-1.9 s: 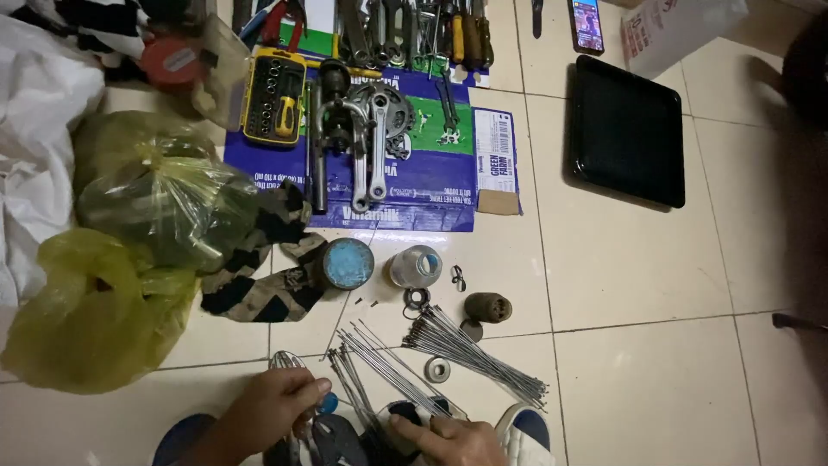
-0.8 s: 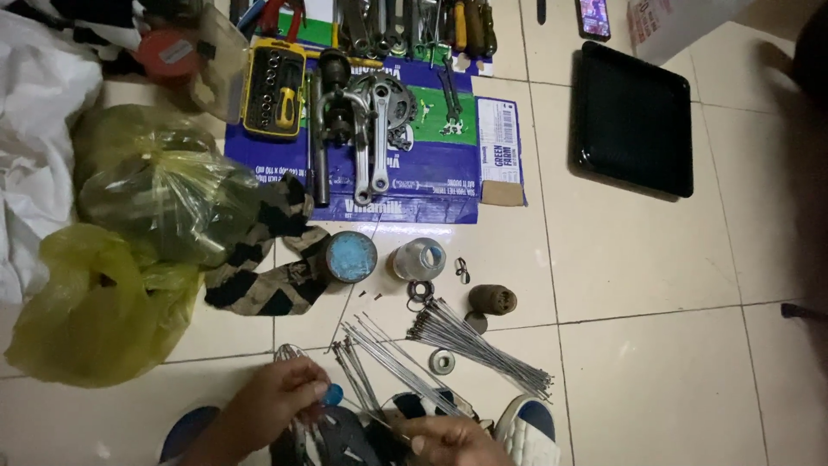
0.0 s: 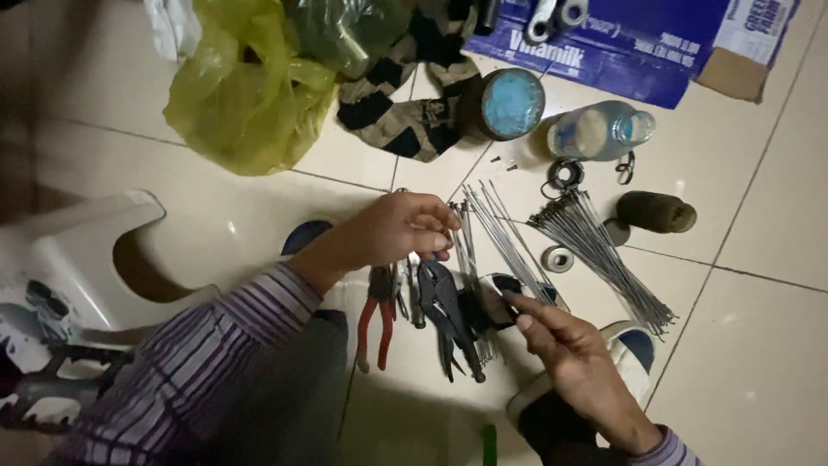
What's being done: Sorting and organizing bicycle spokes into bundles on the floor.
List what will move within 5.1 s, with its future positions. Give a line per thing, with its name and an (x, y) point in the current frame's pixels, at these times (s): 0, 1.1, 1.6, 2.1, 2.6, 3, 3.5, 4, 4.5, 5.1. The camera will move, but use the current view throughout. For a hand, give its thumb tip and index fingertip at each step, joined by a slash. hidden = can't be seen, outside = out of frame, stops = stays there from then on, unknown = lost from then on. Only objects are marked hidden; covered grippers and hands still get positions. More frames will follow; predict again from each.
left hand: (438, 245)/(454, 235) (452, 236)/(440, 249) (444, 238)/(438, 245) (441, 245)/(440, 251) (444, 241)/(428, 262) (440, 241)/(449, 243) (447, 231)/(438, 252) (440, 230)/(450, 234) (442, 234)/(437, 248) (443, 232)/(453, 231)
right hand: (522, 324)/(506, 300) (547, 338)/(515, 292) (517, 328)/(501, 300) (521, 329)/(493, 309) (531, 321)/(508, 293) (519, 330)/(493, 309) (536, 325)/(511, 288) (513, 327)/(497, 301) (524, 332)/(504, 295) (516, 328)/(494, 305)

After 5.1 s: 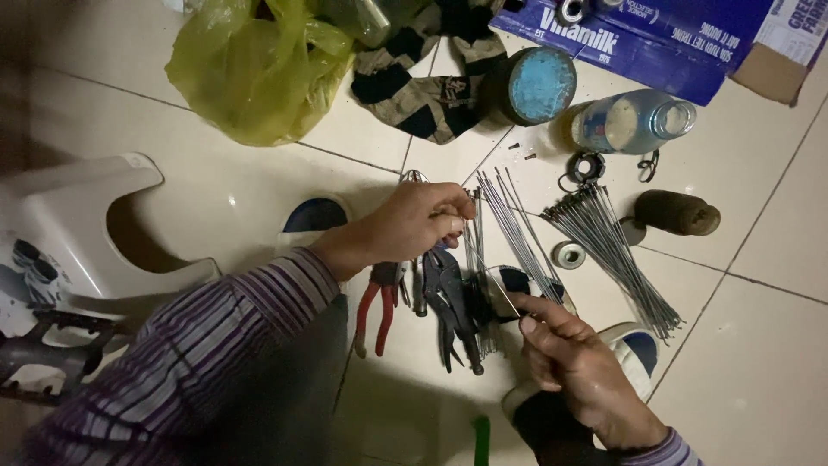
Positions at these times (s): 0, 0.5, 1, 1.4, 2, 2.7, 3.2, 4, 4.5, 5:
thin metal bicycle spoke: (503, 294) (503, 292) (518, 268) (508, 277) (514, 272) (513, 282) stops
left hand: (459, 224)/(469, 223) (457, 224)/(479, 210) (468, 222)/(459, 238) (466, 219)/(464, 229) (463, 220)/(458, 226) (470, 219)/(471, 225) (472, 215)/(472, 220) (476, 208)/(457, 236) (478, 213)/(455, 240) (475, 206)/(460, 235)
right hand: (528, 326)/(505, 302) (529, 327)/(507, 311) (559, 317)/(545, 275) (533, 323)/(520, 293) (554, 319)/(538, 285) (537, 326)/(518, 308) (541, 323)/(535, 298) (539, 315)/(526, 307) (532, 318)/(536, 318) (534, 322)/(541, 318)

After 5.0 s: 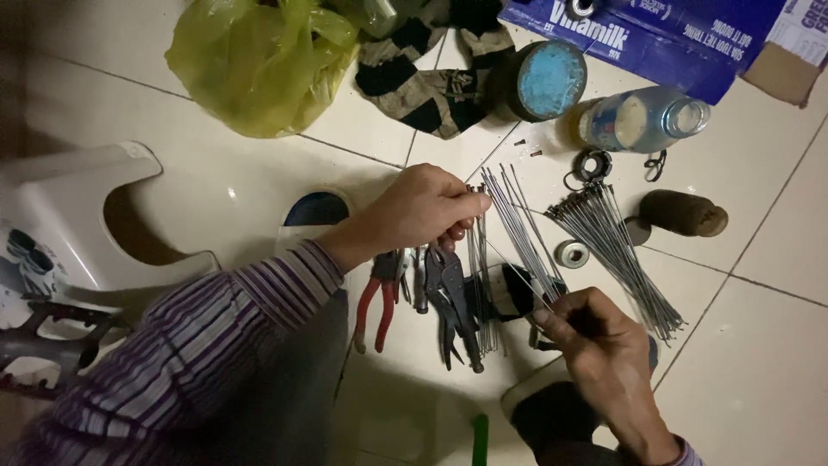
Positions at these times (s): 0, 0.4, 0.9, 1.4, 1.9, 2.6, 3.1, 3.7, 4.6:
left hand: (482, 204)/(467, 233) (482, 207)/(469, 233) (482, 216)/(478, 233) (487, 228)/(494, 225) (470, 239)/(471, 238) (474, 219)/(480, 225) (474, 219)/(482, 220) (476, 237)/(490, 225) (467, 229)/(477, 229)
right hand: (541, 323)/(548, 319) (542, 318)/(547, 317) (542, 315)/(547, 318) (542, 316)/(547, 325) (540, 319)/(546, 331) (545, 318)/(548, 326) (545, 315)/(545, 320) (546, 316)/(527, 299) (544, 320)/(547, 306)

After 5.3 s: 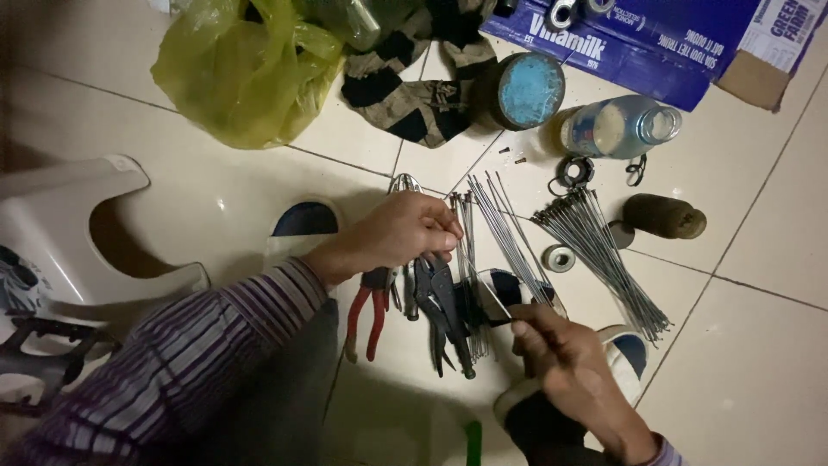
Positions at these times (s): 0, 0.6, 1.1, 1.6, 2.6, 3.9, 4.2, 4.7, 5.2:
thin metal bicycle spoke: (497, 302) (487, 314) (479, 316) (488, 300) (488, 300) (488, 300) (488, 300) (488, 300) hidden
thin metal bicycle spoke: hidden hidden hidden hidden (538, 252) (547, 275) (551, 274) (541, 279) (537, 284)
left hand: (448, 242)/(455, 243) (444, 240)/(454, 238) (448, 236)/(457, 236) (460, 225)/(460, 219) (437, 127)/(433, 118) (435, 114)/(431, 111) (437, 109)/(430, 113) (455, 191)/(461, 189) (465, 197)/(487, 206)
right hand: (516, 331)/(502, 325) (493, 333)/(484, 333) (482, 322)/(465, 324) (518, 268)/(523, 260) (543, 264)/(546, 258) (559, 310)/(555, 294) (560, 301)/(556, 289) (557, 301)/(556, 284) (555, 314)/(552, 294)

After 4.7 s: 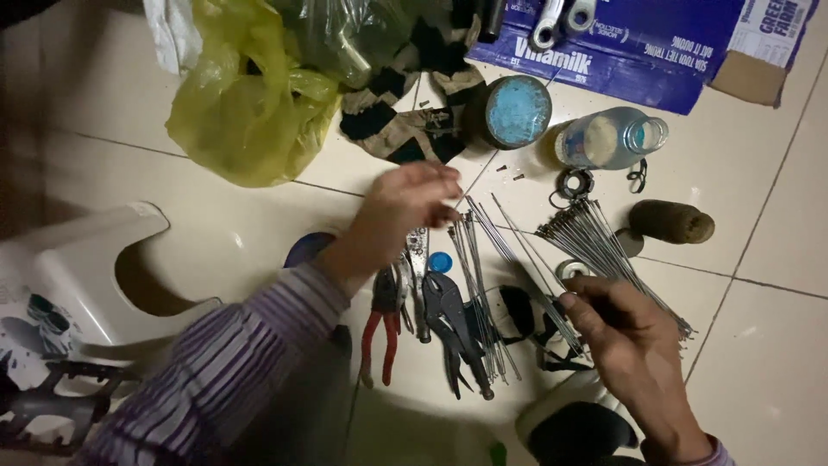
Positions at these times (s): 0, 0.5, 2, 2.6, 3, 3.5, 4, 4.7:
thin metal bicycle spoke: (550, 285) (544, 290) (543, 287) (535, 294) (533, 296) (526, 298) (525, 301) (517, 305)
left hand: (454, 203)/(460, 200) (463, 207)/(486, 215) (468, 229)/(476, 224) (465, 240)/(475, 229) stops
right hand: (567, 307)/(566, 289) (566, 320)/(562, 299) (577, 317)/(566, 297) (565, 325)/(545, 306) (556, 326)/(546, 314) (549, 332)/(529, 321) (536, 343)/(536, 311) (536, 338)/(522, 330)

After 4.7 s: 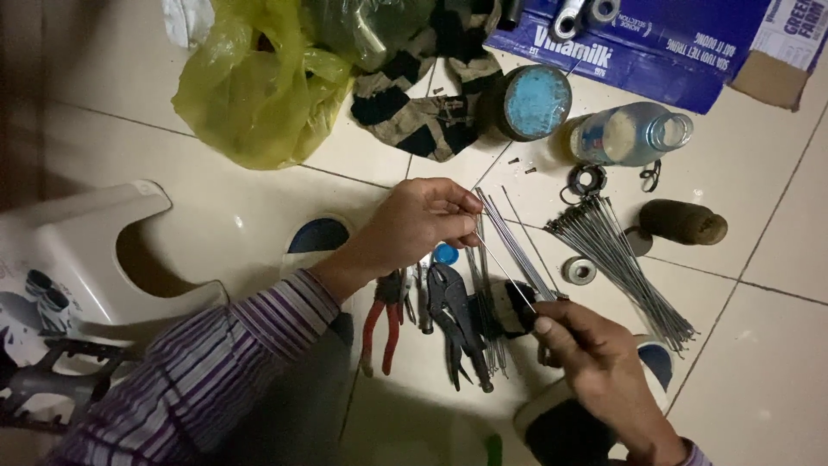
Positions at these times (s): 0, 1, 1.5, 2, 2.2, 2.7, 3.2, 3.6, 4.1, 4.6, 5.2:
thin metal bicycle spoke: (521, 295) (519, 297) (517, 292) (495, 304) (484, 293) (471, 289) hidden hidden hidden hidden hidden
thin metal bicycle spoke: hidden hidden hidden hidden hidden (530, 238) (535, 250) (546, 260) (585, 277) (599, 284) (616, 274)
left hand: (471, 226)/(478, 214) (467, 238)/(471, 244) (472, 237)/(459, 255) (462, 233)/(467, 240) (458, 225)/(461, 229) (444, 179)/(442, 168) (441, 128)/(438, 122) (442, 129)/(441, 113) (440, 131)/(435, 124) (453, 185)/(454, 179) (531, 190)/(535, 178)
right hand: (540, 329)/(525, 320) (542, 327)/(524, 318) (539, 332)/(530, 307) (505, 334)/(487, 327) (490, 325)/(476, 315) (535, 264)/(535, 250) (543, 275)/(551, 264) (541, 274)/(545, 267) (600, 313)/(595, 297) (606, 321)/(590, 296) (630, 306)/(615, 295)

